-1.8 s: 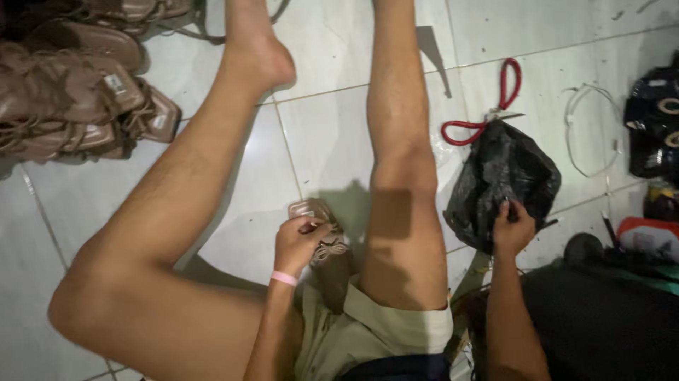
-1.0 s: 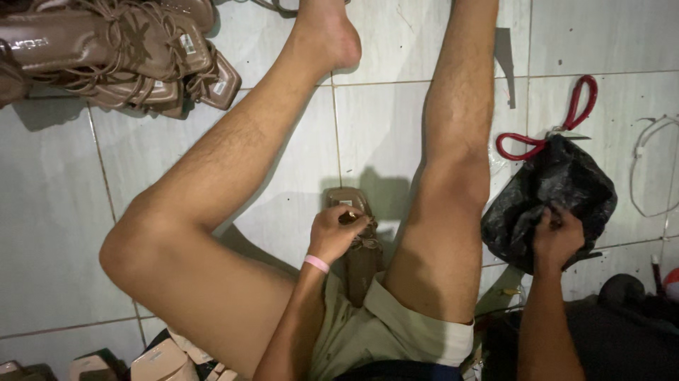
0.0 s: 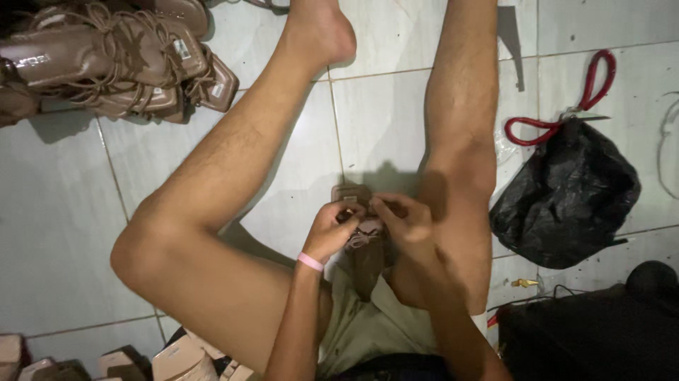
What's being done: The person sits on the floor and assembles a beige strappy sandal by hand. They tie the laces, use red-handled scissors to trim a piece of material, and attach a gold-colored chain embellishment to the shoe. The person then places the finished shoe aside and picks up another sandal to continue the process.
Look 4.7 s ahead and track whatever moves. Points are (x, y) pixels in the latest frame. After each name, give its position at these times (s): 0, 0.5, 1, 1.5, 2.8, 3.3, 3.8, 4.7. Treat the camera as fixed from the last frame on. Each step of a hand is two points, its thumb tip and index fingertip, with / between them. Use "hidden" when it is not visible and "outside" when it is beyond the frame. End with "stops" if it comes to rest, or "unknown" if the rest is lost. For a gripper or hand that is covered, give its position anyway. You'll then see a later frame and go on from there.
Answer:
beige strappy sandal: (362, 239) (329, 236) (318, 237) (313, 243) (307, 250) (307, 250) (306, 250) (301, 250)
small gold embellishment: (421, 198) (338, 205) (328, 206) (320, 211) hidden hidden hidden hidden
left hand: (363, 214)/(366, 212) (327, 208)/(328, 204) (318, 210)/(322, 210) (312, 216)/(314, 215) (305, 226)/(306, 223) (304, 224)/(303, 219) (303, 231)/(301, 221) (286, 234)/(284, 221)
right hand: (378, 204)/(377, 198) (344, 201)/(342, 200) (332, 202)/(330, 204) (326, 209)/(324, 210) (315, 219)/(317, 213) (313, 217)/(315, 213) (315, 218)/(316, 217) (309, 216)/(312, 217)

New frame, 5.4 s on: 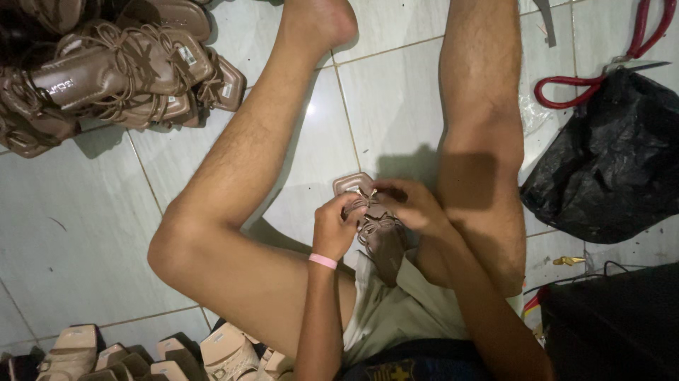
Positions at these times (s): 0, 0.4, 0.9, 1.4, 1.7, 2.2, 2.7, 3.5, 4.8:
left hand: (365, 208)/(361, 199) (369, 210)/(363, 197) (375, 207)/(370, 202) (365, 182)/(364, 174) (359, 179)/(363, 178) (359, 190)/(357, 186) (363, 201)/(365, 193) (364, 212)/(366, 194) (370, 216)/(364, 197)
right hand: (380, 198)/(374, 189) (380, 196)/(375, 192) (386, 190)/(379, 185) (385, 185)/(384, 182) (381, 186)/(379, 182) (377, 196)/(373, 190) (380, 198)/(375, 192) (378, 203)/(373, 197) (381, 210)/(379, 206)

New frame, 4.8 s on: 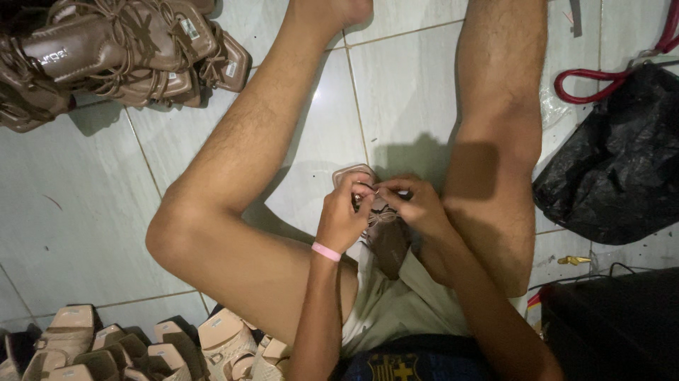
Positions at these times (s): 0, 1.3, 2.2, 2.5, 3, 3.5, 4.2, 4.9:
left hand: (371, 198)/(367, 178) (373, 199)/(363, 178) (370, 205)/(360, 171) (368, 201)/(360, 173) (372, 198)/(358, 169) (362, 202)/(360, 190) (370, 198)/(362, 190) (372, 198)/(368, 189)

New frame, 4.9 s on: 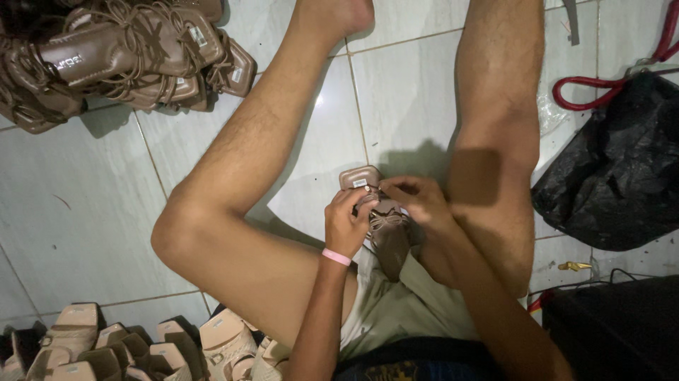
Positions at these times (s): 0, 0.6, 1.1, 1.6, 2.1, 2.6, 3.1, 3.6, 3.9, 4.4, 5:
left hand: (372, 200)/(369, 192) (367, 199)/(362, 187) (369, 202)/(366, 193) (359, 207)/(358, 169) (369, 211)/(370, 188) (380, 207)/(380, 189) (382, 208)/(374, 196) (369, 210)/(364, 184) (370, 194)/(371, 189) (372, 195)/(372, 192) (380, 216)/(366, 181)
right hand: (388, 188)/(384, 185) (387, 185)/(381, 185) (388, 192)/(382, 188) (392, 198)/(390, 176) (394, 197)/(393, 184) (398, 200)/(394, 187) (401, 199)/(399, 188) (408, 197)/(405, 183) (401, 196)/(400, 185) (386, 204)/(386, 188) (395, 185)/(396, 176)

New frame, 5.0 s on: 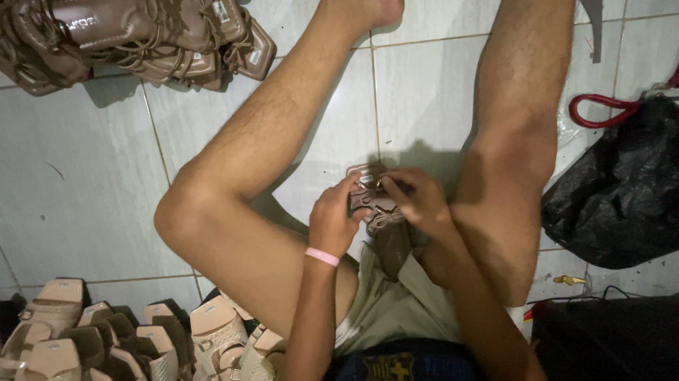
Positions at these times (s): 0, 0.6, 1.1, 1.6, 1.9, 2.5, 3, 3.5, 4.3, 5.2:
beige strappy sandal: (383, 220) (388, 218) (388, 217) (387, 214) (384, 211) (367, 164) (378, 167) (400, 174) stops
red-handled scissors: (626, 102) (626, 102) (626, 102) (626, 102) (626, 102) (626, 102) (584, 96) (584, 105) (581, 108) (532, 123)
gray scrap of material: (594, 20) (594, 20) (594, 20) (594, 20) (594, 20) (594, 20) (594, 20) (492, 23) (410, 83) (432, 85)
left hand: (368, 212)/(358, 176) (369, 202)/(369, 171) (369, 176)/(365, 176) (358, 173)/(353, 170) (360, 183)/(348, 169) outside (484, 76)/(508, 59) (481, 67)/(486, 64) (421, 53)/(424, 45) (411, 31)/(412, 12)
right hand: (387, 182)/(389, 174) (389, 177)/(386, 176) (388, 178)/(391, 176) (389, 172)/(395, 162) (475, 155)/(485, 139) (519, 146)/(545, 140) (513, 144)/(526, 124) (503, 98)/(566, 100) (550, 116)/(555, 118) (457, 140)/(480, 127)

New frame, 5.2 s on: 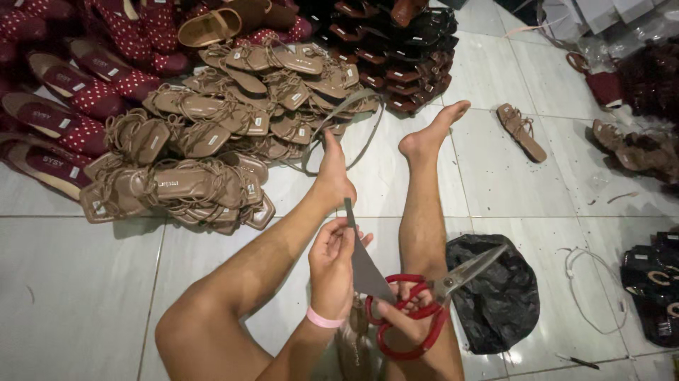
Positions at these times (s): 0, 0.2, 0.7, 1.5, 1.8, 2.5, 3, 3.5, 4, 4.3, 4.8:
red-handled scissors: (430, 294) (453, 287) (472, 262) (384, 321) (383, 318) (369, 285) (368, 286) (362, 288) (365, 288) (369, 301) (382, 312)
gray scrap of material: (366, 269) (380, 262) (390, 258) (389, 261) (392, 259) (371, 233) (374, 229) (365, 237) (365, 236) (370, 237) (386, 242)
left hand: (351, 231)/(351, 220) (352, 236)/(334, 208) (386, 284)/(392, 271) (374, 291)/(366, 270) (378, 291)/(368, 270) (364, 257)/(356, 232) (357, 254)/(351, 231) (351, 260)/(342, 241) (352, 263)/(344, 244) (356, 266)/(347, 248) (352, 288)/(341, 266)
right hand: (388, 306)/(403, 296) (406, 284)/(424, 283) (412, 268)/(417, 272) (451, 109)/(444, 111) (470, 104)/(463, 105) (466, 106)/(459, 109) (464, 108)/(456, 111) (464, 107)/(457, 109) (469, 105)/(459, 109) (467, 84)/(466, 83) (355, 343)/(353, 331)

